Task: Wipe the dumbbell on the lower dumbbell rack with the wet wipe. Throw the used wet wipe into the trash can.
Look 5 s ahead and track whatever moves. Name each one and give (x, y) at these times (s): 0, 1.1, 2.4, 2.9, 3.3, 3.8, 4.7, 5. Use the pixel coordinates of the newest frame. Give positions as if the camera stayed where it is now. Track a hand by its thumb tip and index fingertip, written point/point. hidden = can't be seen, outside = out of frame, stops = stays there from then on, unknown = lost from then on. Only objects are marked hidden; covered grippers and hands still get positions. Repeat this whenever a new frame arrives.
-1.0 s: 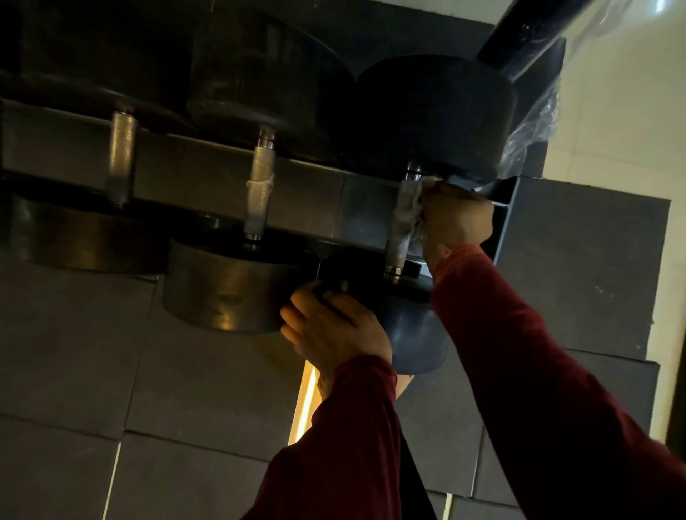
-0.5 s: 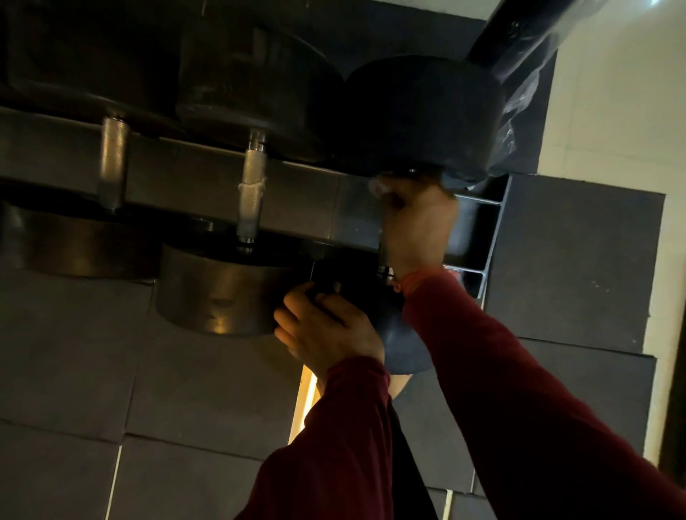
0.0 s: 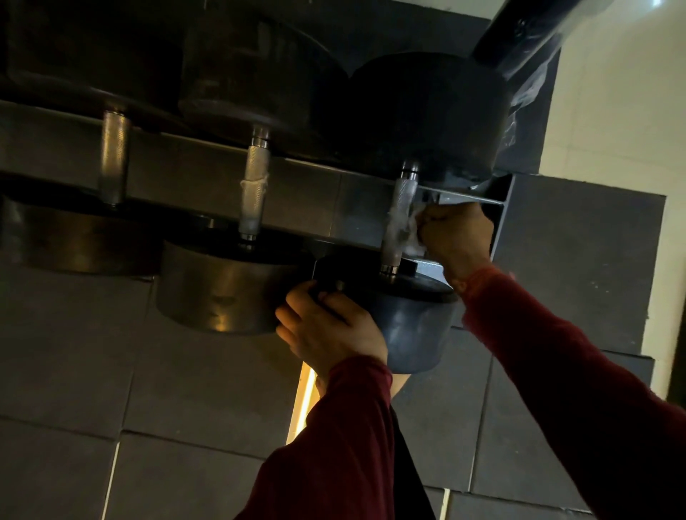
white wet wipe: (415, 229) (386, 257) outside hidden hidden hidden hidden hidden
right hand: (427, 213)/(416, 218) (408, 247)/(383, 247) unknown

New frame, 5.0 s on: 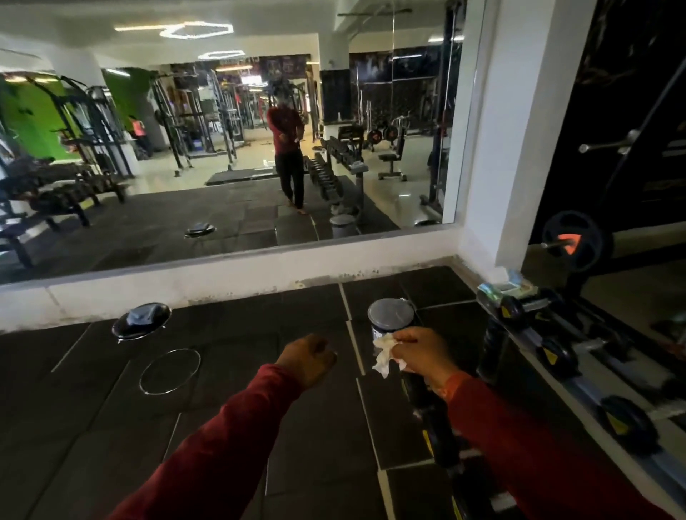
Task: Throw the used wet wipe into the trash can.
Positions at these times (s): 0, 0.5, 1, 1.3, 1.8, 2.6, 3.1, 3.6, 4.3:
white wet wipe: (386, 354) (372, 281) (376, 257) (380, 251) (388, 244) (390, 251) (389, 271) hidden hidden
left hand: (336, 354)/(329, 343) (339, 273)/(337, 273) (354, 252)/(353, 254) (362, 244)/(362, 245) (371, 236)/(372, 238) (376, 242)/(377, 244) (376, 264)/(376, 267) (390, 252)/(391, 255) (464, 257)/(466, 261)
right hand: (392, 354)/(385, 341) (375, 279)/(374, 277) (378, 258)/(377, 256) (383, 250)/(382, 250) (389, 242)/(392, 243) (391, 249)/(395, 250) (390, 269)/(394, 275) (403, 265)/(405, 266) (483, 262)/(483, 269)

